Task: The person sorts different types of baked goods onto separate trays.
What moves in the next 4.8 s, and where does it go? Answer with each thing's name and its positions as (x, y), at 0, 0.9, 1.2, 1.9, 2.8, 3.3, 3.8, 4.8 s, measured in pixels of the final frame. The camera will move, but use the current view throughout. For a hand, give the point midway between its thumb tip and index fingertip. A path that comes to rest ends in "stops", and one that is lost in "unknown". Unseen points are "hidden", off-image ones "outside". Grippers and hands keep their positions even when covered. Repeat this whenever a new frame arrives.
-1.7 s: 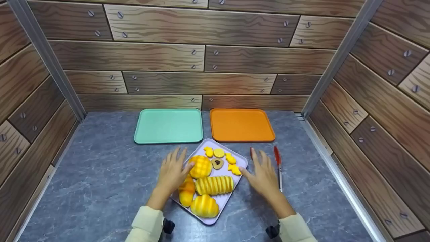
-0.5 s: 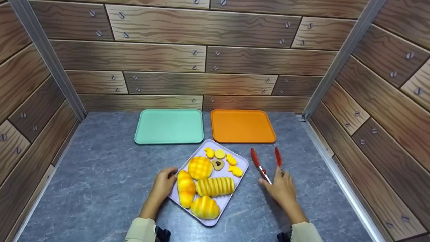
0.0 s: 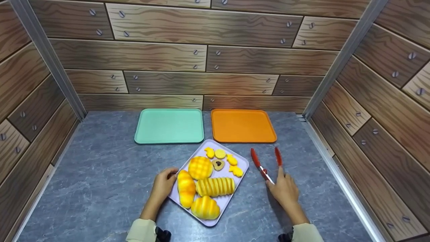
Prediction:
red-tipped metal tongs: (273, 175) (275, 171) (276, 172) (266, 171) (255, 174) (253, 172) (253, 173) (240, 159)
yellow fish-shaped cookie: (232, 159) (232, 159) (232, 159) (232, 159) (232, 159) (233, 159) (233, 158) (219, 143)
right hand: (279, 175) (281, 175) (282, 177) (273, 176) (262, 177) (260, 178) (260, 177) (248, 163)

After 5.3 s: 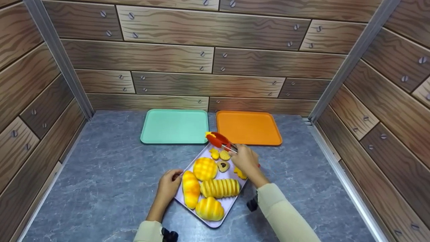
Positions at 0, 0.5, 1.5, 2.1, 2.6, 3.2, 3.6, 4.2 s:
red-tipped metal tongs: (228, 147) (220, 144) (217, 143) (234, 150) (244, 163) (248, 165) stops
yellow fish-shaped cookie: (210, 134) (200, 133) (198, 136) stops
right hand: (237, 152) (227, 151) (225, 147) (242, 152) (252, 165) (257, 168) stops

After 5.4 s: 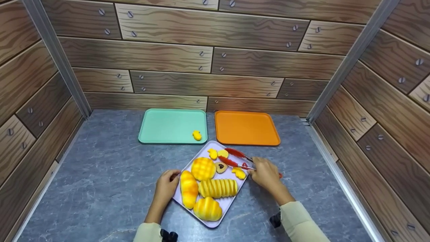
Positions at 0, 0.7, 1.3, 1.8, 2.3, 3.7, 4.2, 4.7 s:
red-tipped metal tongs: (247, 163) (247, 162) (241, 159) (232, 155) (216, 147) (208, 141) (228, 151) (235, 161)
round yellow cookie: (223, 154) (223, 151) (216, 147) (207, 142) (192, 136) (181, 135) stops
right hand: (255, 166) (256, 166) (249, 162) (241, 156) (225, 149) (216, 144) (237, 154) (244, 164)

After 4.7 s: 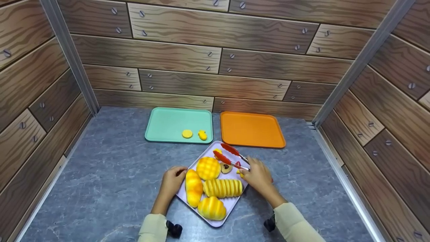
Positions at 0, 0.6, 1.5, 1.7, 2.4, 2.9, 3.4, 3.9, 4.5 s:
red-tipped metal tongs: (240, 162) (243, 163) (243, 161) (244, 161) (237, 153) (229, 142) (222, 135) (220, 133) (242, 148)
yellow fish-shaped cookie: (218, 153) (218, 153) (219, 151) (219, 150) (213, 141) (208, 130) (204, 124) stops
right hand: (249, 165) (253, 166) (252, 164) (252, 164) (246, 157) (237, 145) (229, 142) (228, 140) (250, 153)

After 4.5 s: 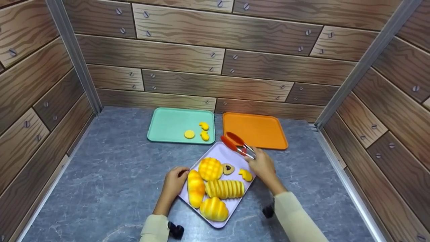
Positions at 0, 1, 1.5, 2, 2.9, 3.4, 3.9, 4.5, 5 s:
red-tipped metal tongs: (244, 149) (267, 181) (270, 187) (266, 185) (266, 182) (263, 177) (251, 163) (238, 155) (234, 149)
yellow fish-shaped cookie: (246, 175) (246, 175) (246, 173) (243, 171) (244, 169) (241, 162) (229, 150) (218, 143) (213, 149)
right hand: (253, 155) (277, 184) (278, 191) (275, 188) (274, 187) (271, 181) (260, 167) (246, 159) (242, 154)

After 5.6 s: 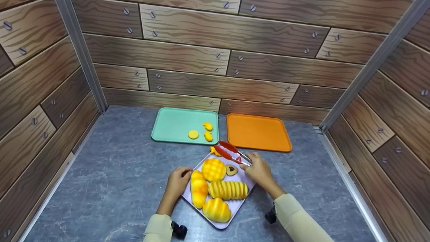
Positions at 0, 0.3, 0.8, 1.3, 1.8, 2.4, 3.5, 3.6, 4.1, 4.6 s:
red-tipped metal tongs: (240, 157) (241, 161) (241, 161) (242, 159) (232, 146) (218, 131) (241, 149) (245, 153) (260, 171) (260, 176)
yellow fish-shaped cookie: (216, 151) (216, 150) (216, 149) (217, 147) (210, 134) (199, 121) (197, 126) stops
right hand: (248, 162) (249, 165) (249, 164) (249, 163) (240, 151) (227, 137) (248, 155) (252, 159) (268, 174) (267, 178)

